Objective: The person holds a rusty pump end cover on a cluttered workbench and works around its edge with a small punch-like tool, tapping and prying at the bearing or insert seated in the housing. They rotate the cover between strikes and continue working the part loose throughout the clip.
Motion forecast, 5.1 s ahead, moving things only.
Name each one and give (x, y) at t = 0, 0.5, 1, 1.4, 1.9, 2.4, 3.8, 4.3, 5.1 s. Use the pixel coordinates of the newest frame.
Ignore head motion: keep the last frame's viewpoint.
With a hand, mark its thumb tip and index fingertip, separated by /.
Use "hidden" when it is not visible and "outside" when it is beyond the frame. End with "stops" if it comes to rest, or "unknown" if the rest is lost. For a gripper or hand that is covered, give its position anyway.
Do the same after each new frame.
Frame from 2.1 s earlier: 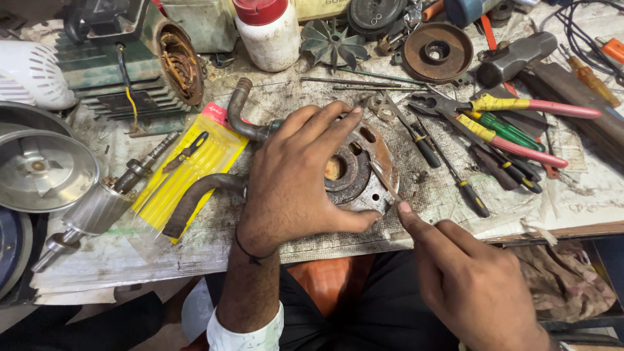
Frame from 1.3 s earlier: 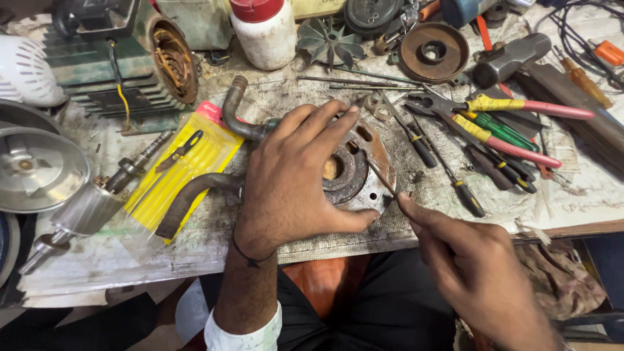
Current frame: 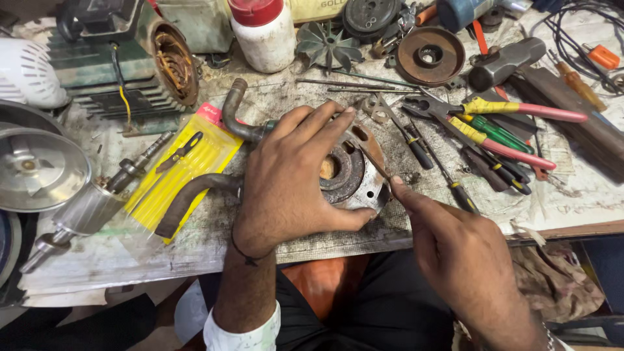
dark needle file with black and yellow handle: (388, 176) (385, 177) (378, 185) (377, 162) (461, 145) hidden (453, 161) stops
flat steel file with black handle: (403, 129) (403, 129) (403, 129) (403, 129) (403, 129) (409, 135) (389, 193) (386, 195) (384, 195)
right hand: (422, 228)/(401, 186) (412, 226)/(395, 187) (403, 214)/(386, 181) (406, 202)/(390, 171) (484, 169)/(485, 143) (427, 170)/(430, 149) (410, 228)/(395, 197) (412, 240)/(391, 189) (406, 238)/(387, 191)

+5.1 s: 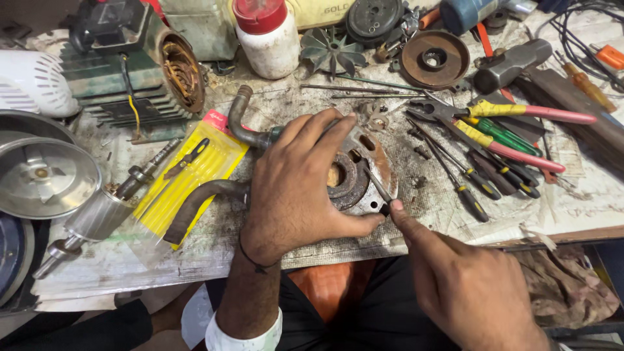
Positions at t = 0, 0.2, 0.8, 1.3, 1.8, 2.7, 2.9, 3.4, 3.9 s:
flat steel file with black handle: (389, 200) (381, 179) (381, 179) (384, 182) (380, 189) (383, 196) (381, 201) (385, 205) (385, 190)
right hand: (412, 243)/(392, 195) (408, 236)/(392, 187) (412, 236)/(395, 188) (419, 230)/(390, 180) (404, 241)/(383, 192) (418, 253)/(392, 206) (428, 264)/(394, 212) (418, 259)/(389, 200) (421, 246)/(393, 194)

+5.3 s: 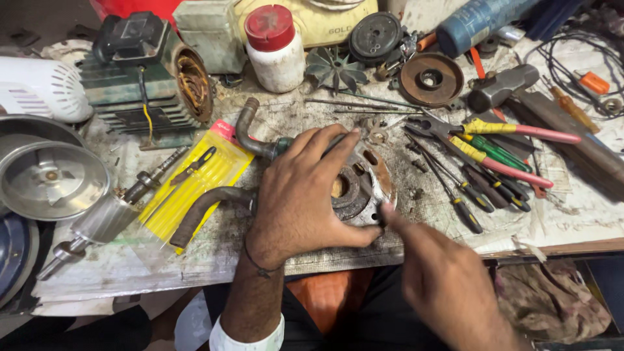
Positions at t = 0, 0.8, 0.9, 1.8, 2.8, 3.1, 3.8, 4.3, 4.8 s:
flat steel file with black handle: (381, 200) (381, 187) (383, 191) (382, 190) (386, 202) (379, 193) (378, 181) (375, 178) (380, 195)
right hand: (415, 248)/(389, 204) (412, 241)/(390, 200) (419, 239)/(396, 197) (412, 241)/(388, 199) (419, 250)/(391, 198) (413, 242)/(383, 195) (417, 231)/(388, 190) (414, 234)/(381, 189) (415, 237)/(382, 187)

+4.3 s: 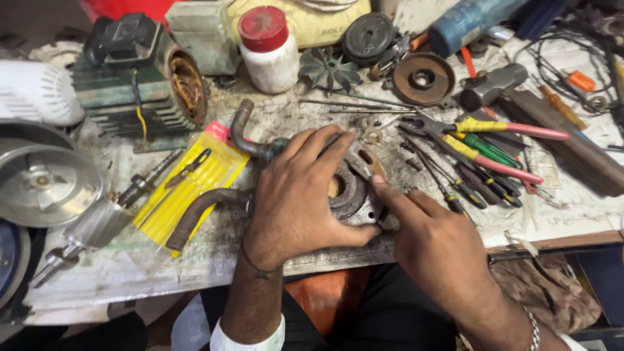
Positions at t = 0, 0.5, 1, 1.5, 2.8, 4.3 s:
flat steel file with black handle: (371, 177) (377, 194) (376, 191) (372, 188) (372, 173) (401, 203)
right hand: (410, 231)/(378, 188) (412, 235)/(379, 185) (412, 238)/(378, 195) (412, 239)/(378, 197) (416, 224)/(380, 187) (448, 258)/(415, 214)

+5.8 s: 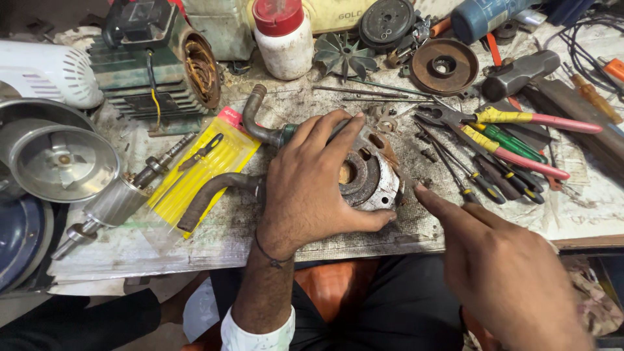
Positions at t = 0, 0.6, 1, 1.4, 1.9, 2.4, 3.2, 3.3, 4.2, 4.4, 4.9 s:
flat steel file with black handle: (411, 182) (413, 184) (413, 186) (406, 179) (409, 186) (405, 189) (385, 189) (383, 174) (401, 190) (401, 193) (404, 175)
left hand: (385, 215)/(356, 118) (386, 214)/(356, 117) (385, 215)/(357, 118) (386, 214)/(356, 118) (382, 224)/(363, 120) (368, 222)/(375, 118) (383, 205)/(375, 121) (392, 219)/(372, 122) (387, 220)/(378, 122) (386, 218)/(379, 123) (390, 212)/(378, 122)
right hand: (452, 236)/(420, 189) (454, 238)/(426, 191) (453, 240)/(424, 190) (452, 231)/(423, 187) (451, 239)/(421, 194) (444, 238)/(415, 191) (424, 227)/(390, 187) (424, 221)/(393, 185) (428, 222)/(414, 203) (428, 214)/(409, 193) (433, 203)/(420, 187)

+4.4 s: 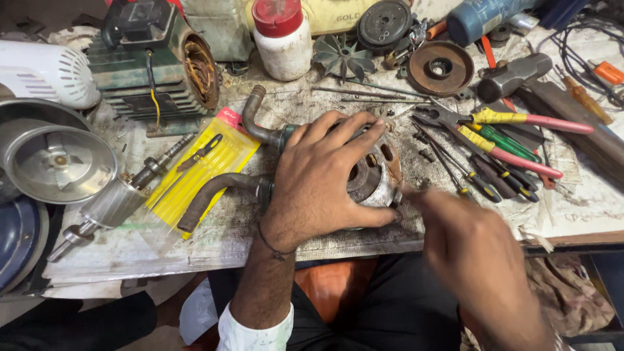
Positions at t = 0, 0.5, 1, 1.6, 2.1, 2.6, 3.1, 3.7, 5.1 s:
flat steel file with black handle: (401, 192) (403, 175) (396, 199) (430, 160) (423, 183) (411, 198) (413, 186) (412, 201) (420, 180)
left hand: (386, 217)/(379, 124) (391, 211)/(378, 122) (386, 211)/(377, 125) (392, 213)/(381, 123) (391, 212)/(381, 121) (390, 212)/(380, 123) (390, 212)/(378, 123) (390, 213)/(379, 122) (404, 222)/(376, 124)
right hand: (427, 213)/(408, 193) (432, 202)/(419, 187) (435, 223)/(412, 199) (454, 188)/(439, 169) (458, 211)/(432, 183) (467, 239)/(429, 202) (472, 232)/(428, 196) (463, 237)/(424, 200) (473, 227)/(433, 194)

